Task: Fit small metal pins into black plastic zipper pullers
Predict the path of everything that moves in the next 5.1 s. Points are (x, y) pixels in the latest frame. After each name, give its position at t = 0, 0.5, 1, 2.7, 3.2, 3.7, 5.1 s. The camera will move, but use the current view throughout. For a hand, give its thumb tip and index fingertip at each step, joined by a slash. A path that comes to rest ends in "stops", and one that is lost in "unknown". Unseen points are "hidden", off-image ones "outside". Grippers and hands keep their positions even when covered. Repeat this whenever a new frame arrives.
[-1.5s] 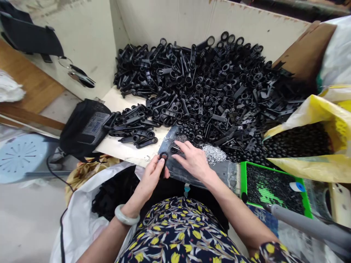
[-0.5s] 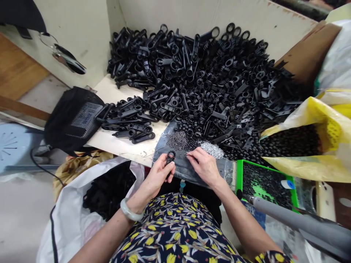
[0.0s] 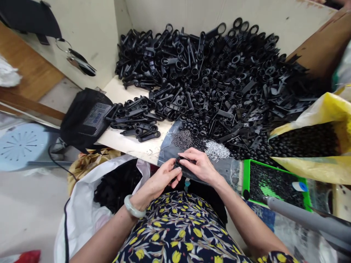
black plastic ring-ended puller: (177, 164) (179, 174) (177, 158) (173, 159) (180, 162) (186, 166) (185, 168)
thin metal pick tool: (188, 159) (188, 166) (215, 152) (195, 167) (200, 166) (203, 168) (196, 176)
left hand: (185, 166)/(183, 166) (187, 174)/(185, 176) (184, 160)/(180, 164) (188, 162)/(183, 162) unknown
right hand: (181, 161)/(177, 155) (183, 169)/(177, 164) (206, 152)/(203, 149) (188, 164)/(184, 162) (192, 165)/(191, 163) (197, 166)/(196, 165) (190, 173)/(184, 174)

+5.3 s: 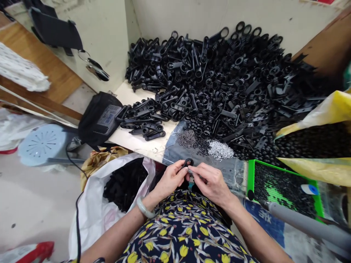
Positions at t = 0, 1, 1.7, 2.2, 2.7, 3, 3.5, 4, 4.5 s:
thin metal pick tool: (197, 175) (191, 168) (191, 168) (190, 169) (189, 170) (189, 169) hidden hidden hidden
left hand: (190, 167)/(193, 167) (187, 164)/(189, 160) stops

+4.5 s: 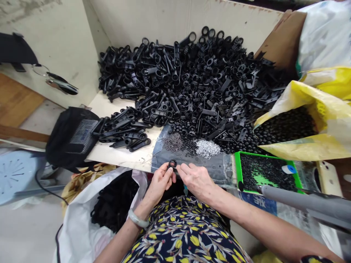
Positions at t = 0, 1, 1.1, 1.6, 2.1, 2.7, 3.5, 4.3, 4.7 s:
black plastic ring-ended puller: (172, 166) (171, 164) (171, 164) (171, 164) (171, 164) (171, 163) (171, 163) (171, 164) (169, 158)
left hand: (174, 167)/(176, 165) (174, 165)/(177, 165) (174, 165)/(177, 165) (174, 165)/(177, 165) (174, 165)/(176, 165) (175, 165)/(176, 164) (174, 164)/(175, 165) (175, 165)/(176, 165) (169, 164)/(172, 156)
right hand: (183, 174)/(180, 172) (183, 172)/(177, 167) (183, 173)/(177, 167) (183, 173)/(177, 167) (182, 174)/(178, 171) (182, 172)/(177, 165) (181, 173)/(178, 170) (182, 172)/(179, 169) (191, 167)/(185, 162)

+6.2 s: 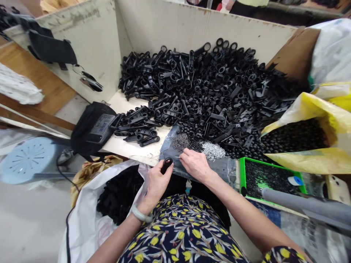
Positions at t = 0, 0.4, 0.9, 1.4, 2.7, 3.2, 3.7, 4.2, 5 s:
black plastic ring-ended puller: (166, 165) (182, 161) (175, 160) (175, 161) (174, 164) (176, 163) (181, 164) stops
thin metal pick tool: (178, 157) (201, 165) (204, 167) (196, 163) (193, 167) (195, 166) (197, 164) (193, 166) (193, 168)
left hand: (172, 164)/(172, 165) (181, 162)/(183, 163) (185, 160)/(182, 164) (186, 162)/(182, 168) (185, 163)/(182, 170) (187, 161)/(181, 168) (190, 165)/(188, 166) (187, 175)/(188, 170) (183, 177)/(186, 171)
right hand: (181, 158)/(183, 161) (198, 164)/(197, 167) (198, 165)/(196, 166) (189, 162)/(188, 163) (189, 166)/(184, 165) (189, 165)/(186, 162) (192, 163)/(190, 161) (188, 166)/(185, 164) (187, 166)/(184, 166)

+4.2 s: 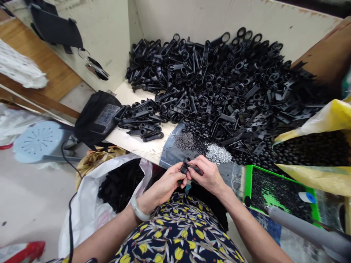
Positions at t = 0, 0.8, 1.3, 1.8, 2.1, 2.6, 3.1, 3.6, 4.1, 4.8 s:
black plastic ring-ended puller: (183, 169) (182, 167) (184, 167) (183, 166) (183, 166) (179, 152) (178, 153) (163, 152) (173, 168) (178, 159)
thin metal pick tool: (195, 169) (195, 170) (195, 171) (196, 171) (197, 169) (206, 166) (201, 166) (197, 163) (175, 151) (197, 164)
left hand: (189, 179)/(191, 172) (184, 179)/(188, 173) (187, 177)/(190, 173) (187, 177)/(189, 173) (185, 177)/(191, 171) (176, 157)/(182, 148) (171, 158)/(179, 148) (168, 156)/(169, 152) (168, 167)/(175, 166) (190, 162)/(187, 167)
right hand: (191, 168)/(187, 165) (189, 168)/(186, 167) (190, 168)/(187, 166) (190, 168)/(188, 169) (191, 166)/(188, 167) (200, 163)/(196, 163) (196, 163)/(193, 163) (191, 160)/(188, 160) (177, 152)/(176, 154) (191, 164)/(189, 163)

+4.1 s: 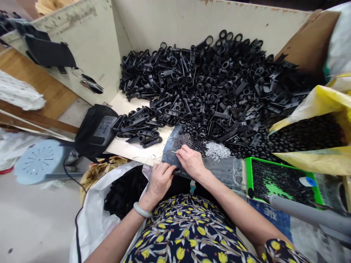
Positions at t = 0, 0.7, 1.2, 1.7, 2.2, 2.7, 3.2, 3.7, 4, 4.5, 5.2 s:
black plastic ring-ended puller: (175, 170) (178, 161) (179, 163) (181, 165) (183, 164) (188, 165) (190, 164) (188, 164) (187, 165) (183, 162) (183, 163)
thin metal pick tool: (175, 153) (197, 162) (200, 166) (201, 168) (204, 168) (207, 166) (201, 166) (199, 166) (199, 169) (191, 166) (190, 169)
left hand: (170, 170)/(177, 168) (189, 162)/(188, 166) (190, 164)/(188, 169) (193, 167)/(190, 170) (195, 163)/(188, 169) (194, 168)/(195, 168) (196, 173)/(198, 168) (193, 175)/(194, 171) (192, 165)/(191, 173) (186, 164)/(189, 164) (186, 165)/(189, 164)
right hand: (177, 154)/(177, 156) (191, 163)/(189, 163) (192, 166)/(190, 166) (194, 167)/(191, 167) (196, 166)/(193, 165) (200, 164)/(199, 163) (196, 164)/(194, 163) (194, 165)/(191, 167) (195, 167)/(189, 168) (199, 171)/(190, 164) (197, 173)/(188, 167)

